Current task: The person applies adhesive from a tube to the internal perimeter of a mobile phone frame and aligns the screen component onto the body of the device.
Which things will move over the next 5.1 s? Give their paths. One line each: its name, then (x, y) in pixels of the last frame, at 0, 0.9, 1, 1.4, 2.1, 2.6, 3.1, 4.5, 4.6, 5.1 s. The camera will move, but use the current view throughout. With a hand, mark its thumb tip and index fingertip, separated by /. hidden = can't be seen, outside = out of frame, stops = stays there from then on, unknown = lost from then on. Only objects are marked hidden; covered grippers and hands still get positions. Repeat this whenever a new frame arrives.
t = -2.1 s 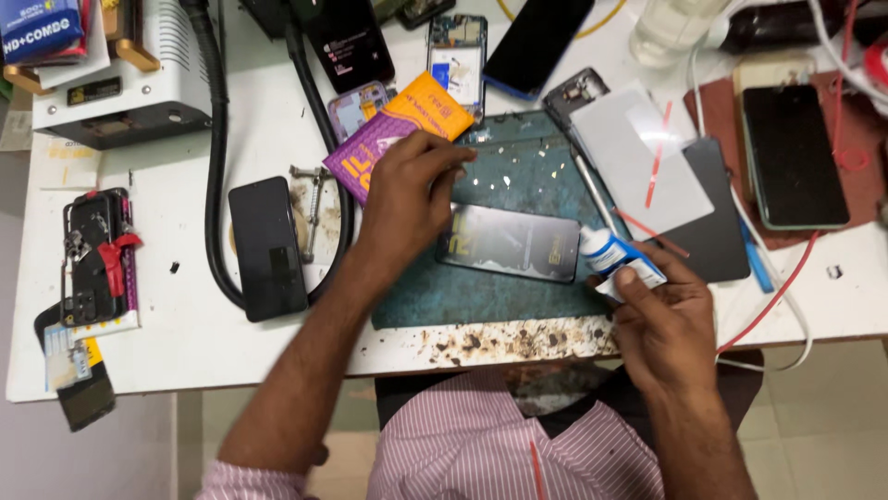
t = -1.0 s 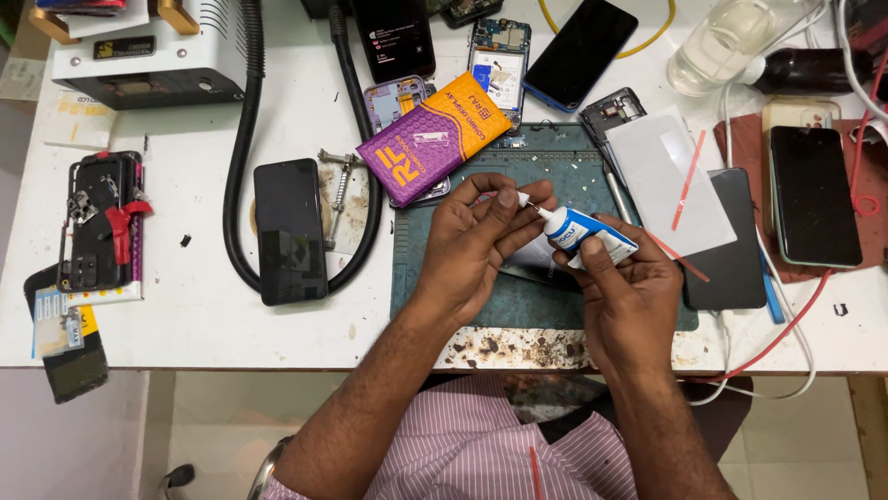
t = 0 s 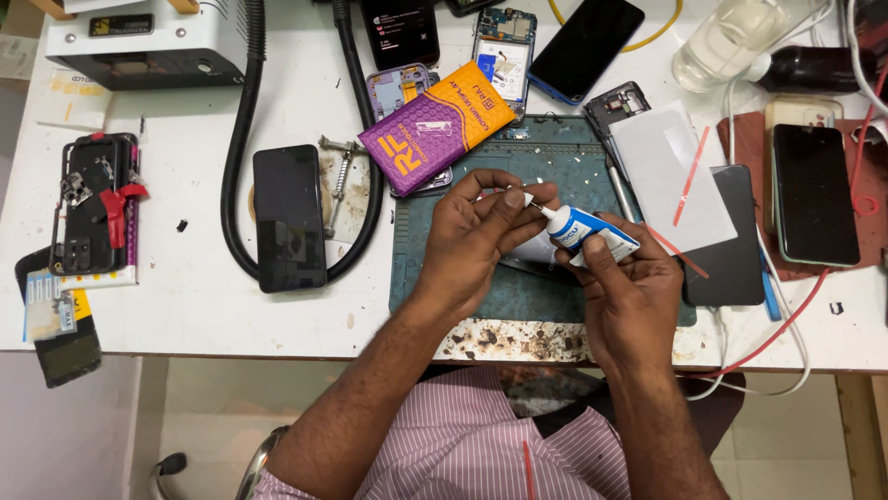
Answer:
blue and white glue tube: (591, 235) (594, 240) (595, 240) (595, 235) (596, 246) (397, 243) hidden (408, 239) stops
small white tube cap: (524, 199) (539, 216) (539, 213) hidden hidden hidden hidden (398, 218) stops
phone with yellow-printed screen film: (533, 249) (533, 249) (533, 249) (533, 249) (533, 249) (533, 249) (533, 249) (543, 255) (542, 252) (591, 209)
left hand: (515, 192)/(520, 186) (525, 207)/(521, 203) (527, 209)/(529, 201) (545, 214)/(545, 187) (547, 227)/(539, 179) (372, 199)/(359, 168) (431, 204)/(424, 176) (527, 262)/(543, 224) (527, 262)/(542, 231) (577, 234)/(564, 203)
right hand: (593, 239)/(594, 220) (584, 245)/(596, 226) (583, 243)/(595, 224) (585, 242)/(593, 223) (589, 253)/(588, 214) (598, 249)/(618, 222) (611, 251)/(624, 227) (630, 282)/(655, 244) (610, 285)/(642, 235) (615, 243)/(640, 194)

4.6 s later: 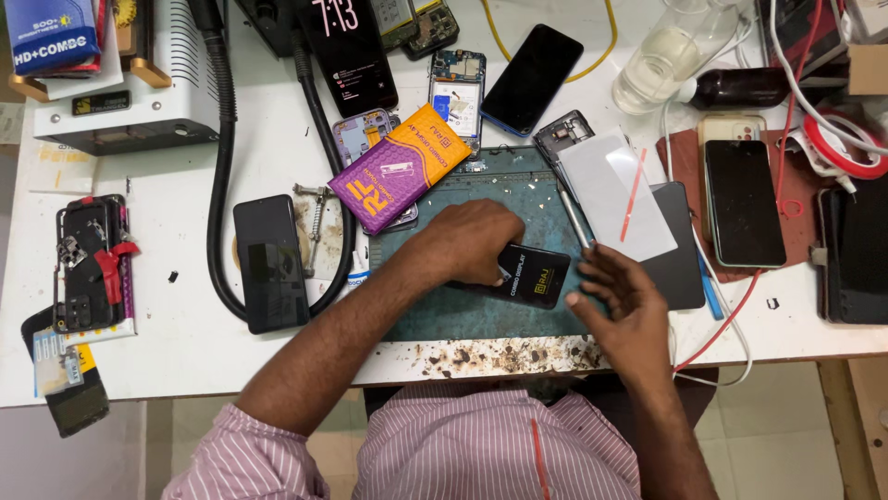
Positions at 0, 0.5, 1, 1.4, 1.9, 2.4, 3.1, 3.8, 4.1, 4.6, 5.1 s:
phone with yellow-printed screen film: (505, 271) (542, 232) (547, 255) (550, 278) (551, 276) (573, 273) (539, 290) (544, 295) (548, 277) (561, 282) (552, 275)
left hand: (493, 282)/(505, 251) (531, 255)/(517, 226) (551, 279)/(526, 237) (543, 282)/(534, 238) (544, 280)/(531, 239) (538, 283)/(538, 238) (541, 296)/(551, 230) (544, 301)/(551, 237) (529, 279)/(534, 244) (495, 274)/(489, 246) (484, 271)/(478, 244)
right hand: (571, 297)/(598, 247) (567, 261)/(587, 212) (566, 264)/(582, 214) (567, 295)/(607, 226) (565, 298)/(604, 227) (576, 296)/(612, 228) (572, 303)/(615, 229) (564, 311)/(611, 214) (574, 301)/(635, 189) (616, 283)/(685, 215) (613, 274)/(688, 212)

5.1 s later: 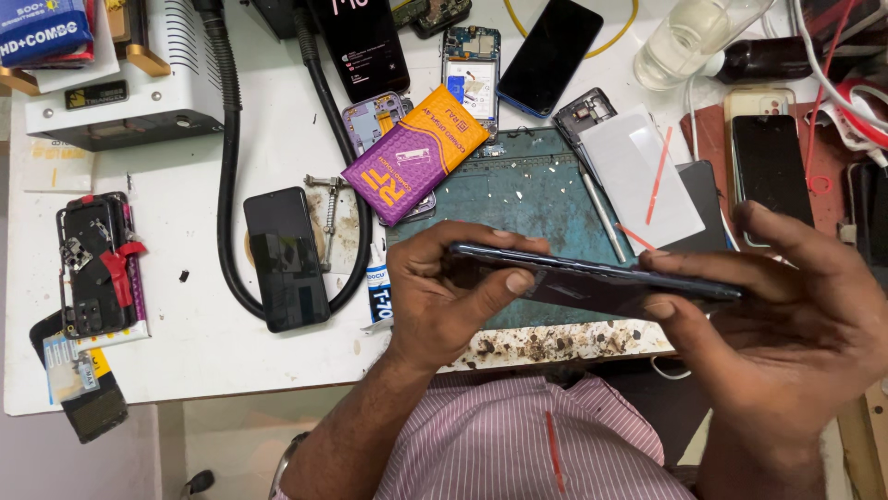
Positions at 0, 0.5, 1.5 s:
phone with yellow-printed screen film: (590, 278) (584, 289) (567, 270)
left hand: (519, 277)/(512, 248) (506, 291)/(496, 263) (486, 259)/(474, 225)
right hand: (664, 280)/(754, 214) (676, 290)/(762, 226) (685, 272)/(768, 226)

